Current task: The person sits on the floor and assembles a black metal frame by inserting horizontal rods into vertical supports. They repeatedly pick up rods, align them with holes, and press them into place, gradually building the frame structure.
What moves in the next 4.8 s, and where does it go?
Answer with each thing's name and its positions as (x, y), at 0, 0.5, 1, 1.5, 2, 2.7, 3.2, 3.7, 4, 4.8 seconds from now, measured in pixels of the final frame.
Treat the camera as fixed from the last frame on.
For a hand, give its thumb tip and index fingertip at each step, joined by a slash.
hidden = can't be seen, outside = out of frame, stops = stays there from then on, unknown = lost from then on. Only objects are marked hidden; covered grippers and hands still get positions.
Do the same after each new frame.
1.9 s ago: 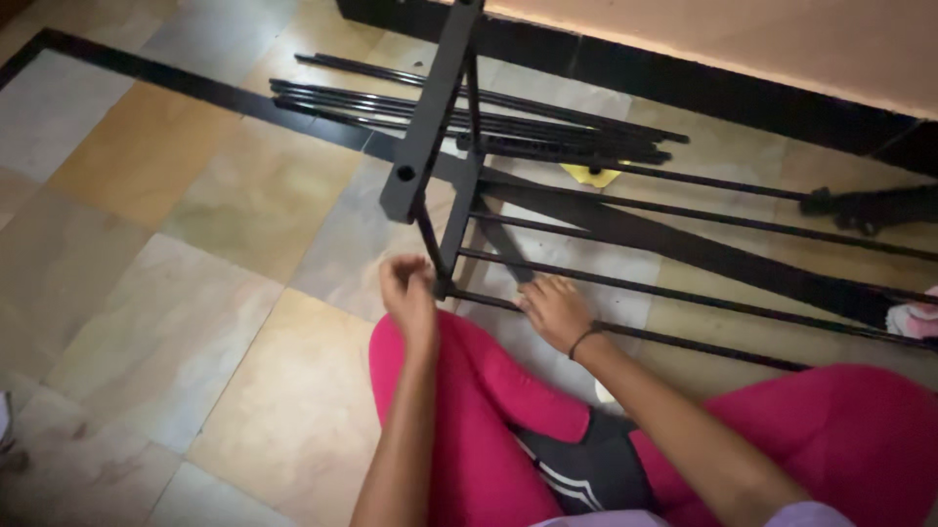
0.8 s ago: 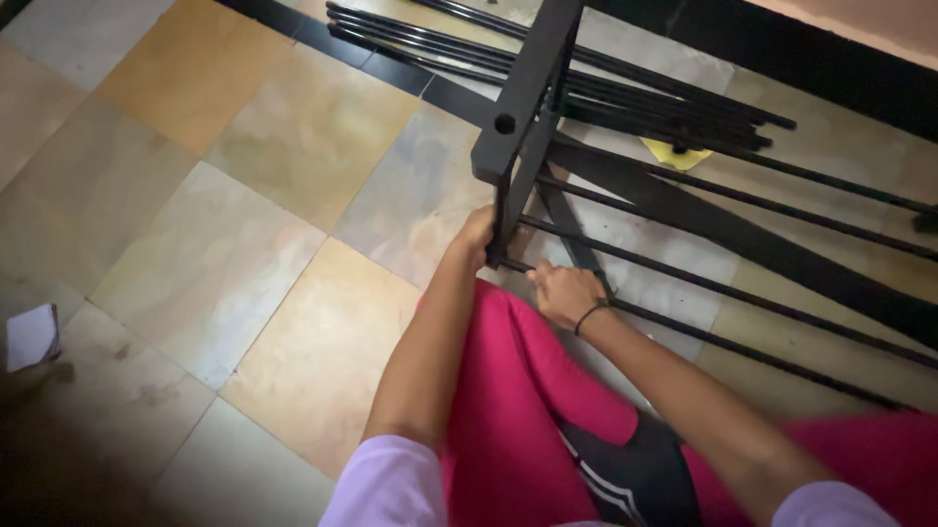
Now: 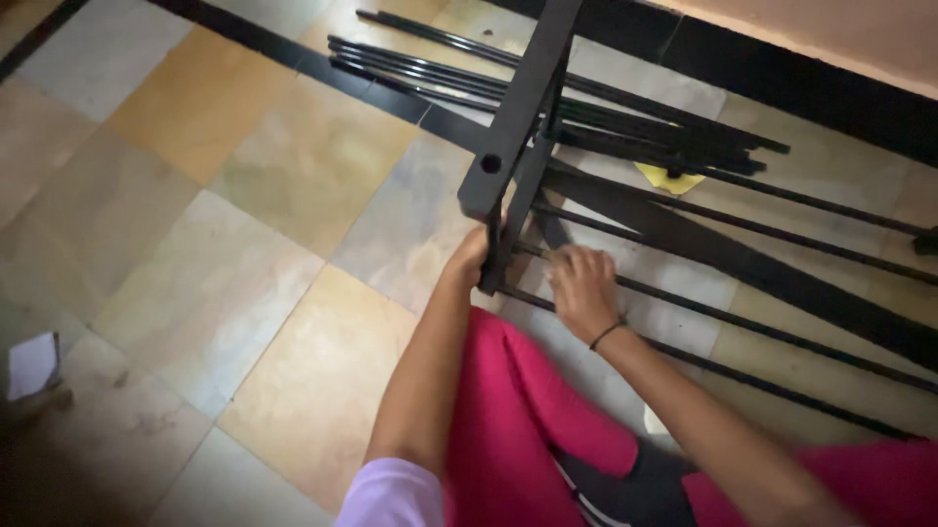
black metal rack frame: (744, 274) (733, 263) (734, 266) (723, 258) (734, 256) (737, 263) (723, 261) (720, 260) (720, 261) (729, 263)
left hand: (501, 217)/(511, 229) (509, 213)/(511, 226) (512, 207)/(513, 217) (525, 202)/(526, 213) (519, 181)/(512, 190) (534, 163)/(530, 156) (532, 165)/(528, 157) (546, 159)/(542, 139) (538, 144)/(538, 129) (539, 151)/(537, 133)
right hand: (546, 279)/(551, 269) (544, 261)/(560, 267) (556, 245)/(558, 239) (555, 224)/(566, 229) (562, 206)/(571, 202) (575, 189)/(589, 200) (576, 151)/(582, 153) (570, 149)/(576, 147) (567, 155)/(579, 155) (576, 159)/(584, 140)

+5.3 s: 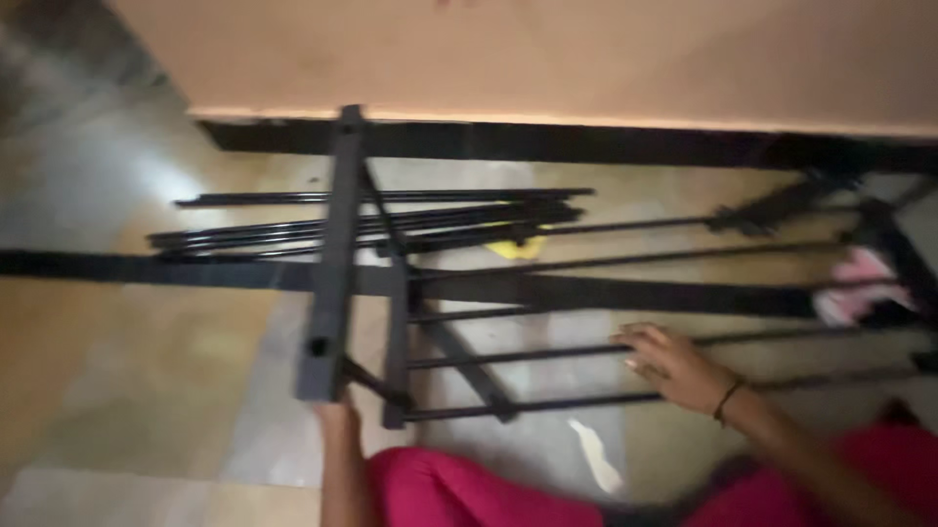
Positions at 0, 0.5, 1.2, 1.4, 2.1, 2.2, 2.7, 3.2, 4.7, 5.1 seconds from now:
black metal rack frame: (645, 299) (632, 313) (646, 319) (658, 322) (649, 316) (649, 318) (647, 323) (639, 320) (665, 322) (661, 320)
left hand: (337, 353)/(330, 343) (524, 403)/(525, 377) (518, 414)/(511, 407) (517, 417)/(511, 406) (454, 332)/(410, 315) (442, 328)/(398, 315) (377, 323)/(338, 322) (369, 327)/(347, 341) (625, 431)/(641, 404) (618, 427)/(634, 396)
right hand: (628, 362)/(614, 339) (679, 361)/(679, 339) (669, 423)/(666, 408) (671, 407)/(669, 399) (906, 335)/outside (904, 340)/outside (871, 339)/outside (858, 342)/outside outside outside

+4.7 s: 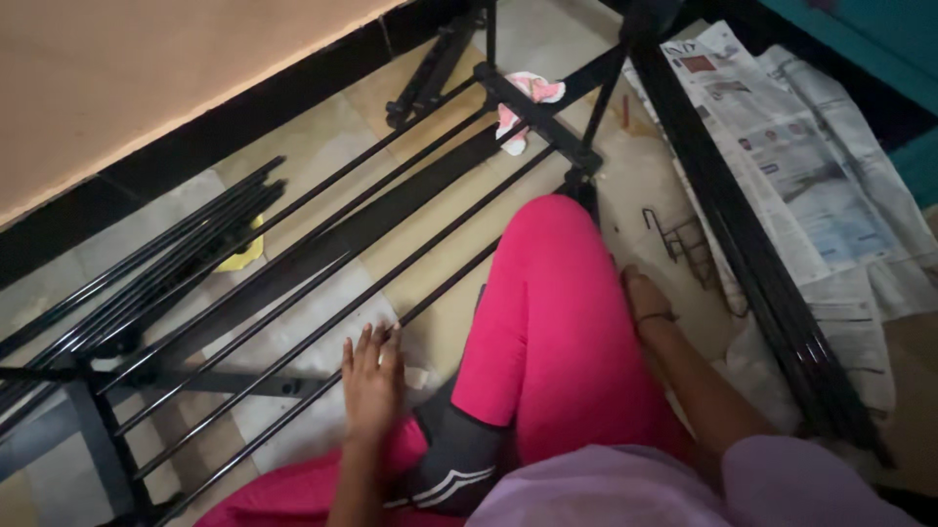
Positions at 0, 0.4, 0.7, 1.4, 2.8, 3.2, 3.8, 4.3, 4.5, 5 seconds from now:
black metal rack frame: (340, 263) (341, 262) (331, 286) (268, 412) (348, 307) (361, 292) (259, 428) (259, 428) (259, 428) (289, 401)
short black rod: hidden hidden (640, 213) outside outside outside outside outside outside outside
left hand: (398, 356)/(394, 328) (394, 356)/(389, 325) (393, 374)/(388, 343) outside outside outside outside outside outside outside
right hand: (625, 282)/(626, 286) (638, 288)/(636, 289) (644, 242)/(650, 216) outside (362, 405)/(371, 392) (399, 370)/(409, 358) (274, 442)/(259, 413) outside outside outside

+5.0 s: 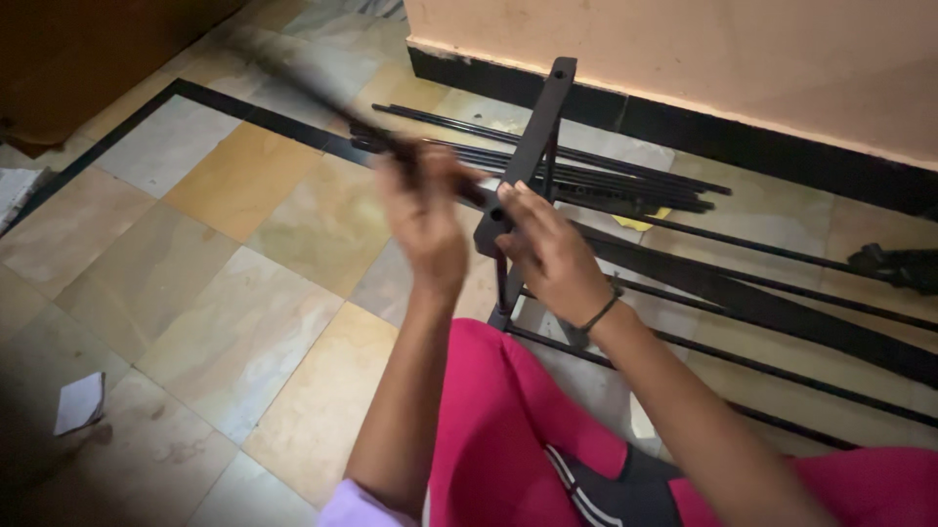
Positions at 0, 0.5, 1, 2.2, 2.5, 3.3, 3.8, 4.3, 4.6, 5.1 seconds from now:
black metal rack frame: (744, 319) (766, 319) (766, 319) (765, 308) (750, 306) (755, 306) (769, 317) (836, 314) stops
short black rod: (374, 132) (341, 309) (631, 395) (650, 395) stops
long black rod: (504, 171) (504, 171) (504, 171) (531, 155) (525, 156) (681, 81) (776, 11) outside outside outside
left hand: (431, 148)/(425, 133) (372, 319)/(375, 325) (628, 399)/(610, 384) (642, 350)/(637, 334) (642, 351)/(633, 341) (641, 347)/(629, 343) (637, 353)/(641, 324) (761, 312)/(784, 302) (855, 338)/(907, 283) outside
right hand: (499, 239)/(503, 185) (626, 358)/(629, 323) (805, 366)/(791, 358) (694, 210)/(692, 206) (676, 212)/(679, 203) (806, 113)/(826, 115) outside outside outside outside

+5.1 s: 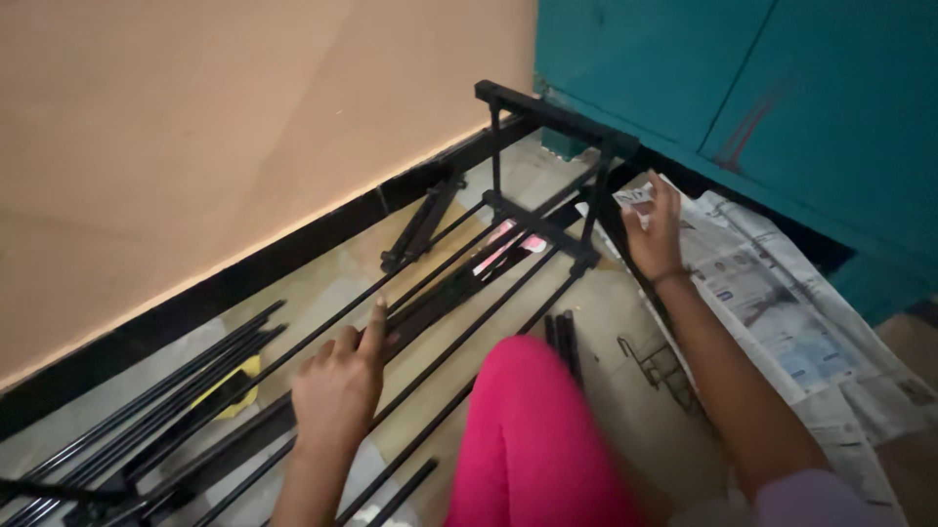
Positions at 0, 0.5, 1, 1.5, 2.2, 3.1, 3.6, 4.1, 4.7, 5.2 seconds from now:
long black rod: (366, 337) (384, 325) (380, 332) (378, 333) (375, 332) (380, 331) (380, 335) stops
left hand: (394, 342)/(380, 303) (416, 327)/(396, 297) (422, 322)/(402, 296) (422, 321)/(402, 296) (428, 315)/(406, 291) (424, 320)/(404, 297) (424, 321)/(405, 299) (426, 318)/(405, 299) (425, 317)/(403, 304) (432, 321)/(413, 309)
right hand: (624, 208)/(650, 172) (629, 179)/(639, 129) (631, 177)/(641, 135) stops

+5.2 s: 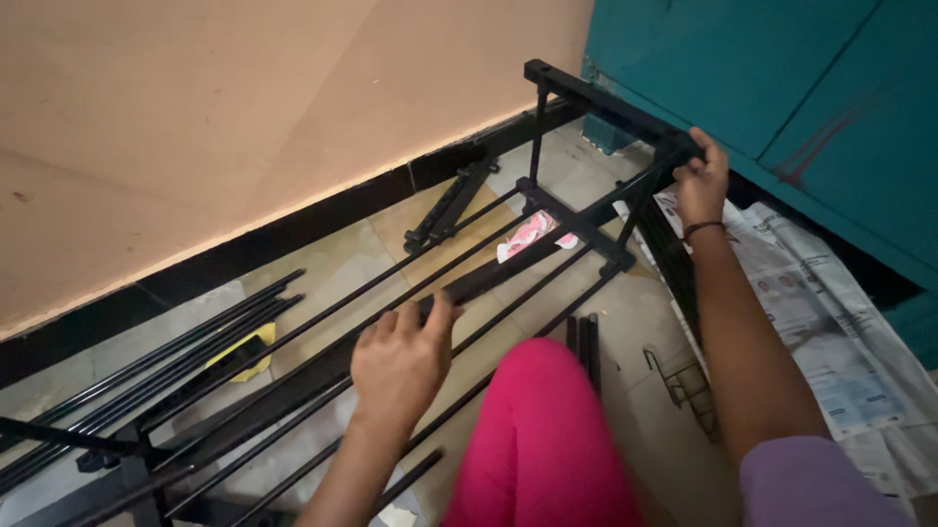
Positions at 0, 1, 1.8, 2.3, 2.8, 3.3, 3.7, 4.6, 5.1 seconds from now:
black metal rack frame: (403, 351) (397, 339) (391, 338) (409, 337) (409, 337) (409, 337) (386, 381) (298, 457) (372, 363)
long black rod: (407, 322) (414, 320) (432, 327) (417, 328) (380, 379) (326, 453) (304, 485) (317, 433) (428, 339)
left hand: (458, 311)/(439, 296) (460, 309)/(442, 305) (474, 309)/(449, 310) (484, 308)/(473, 298) unknown
right hand: (678, 174)/(692, 130) (736, 127)/(696, 132) (717, 130)/(701, 134) unknown

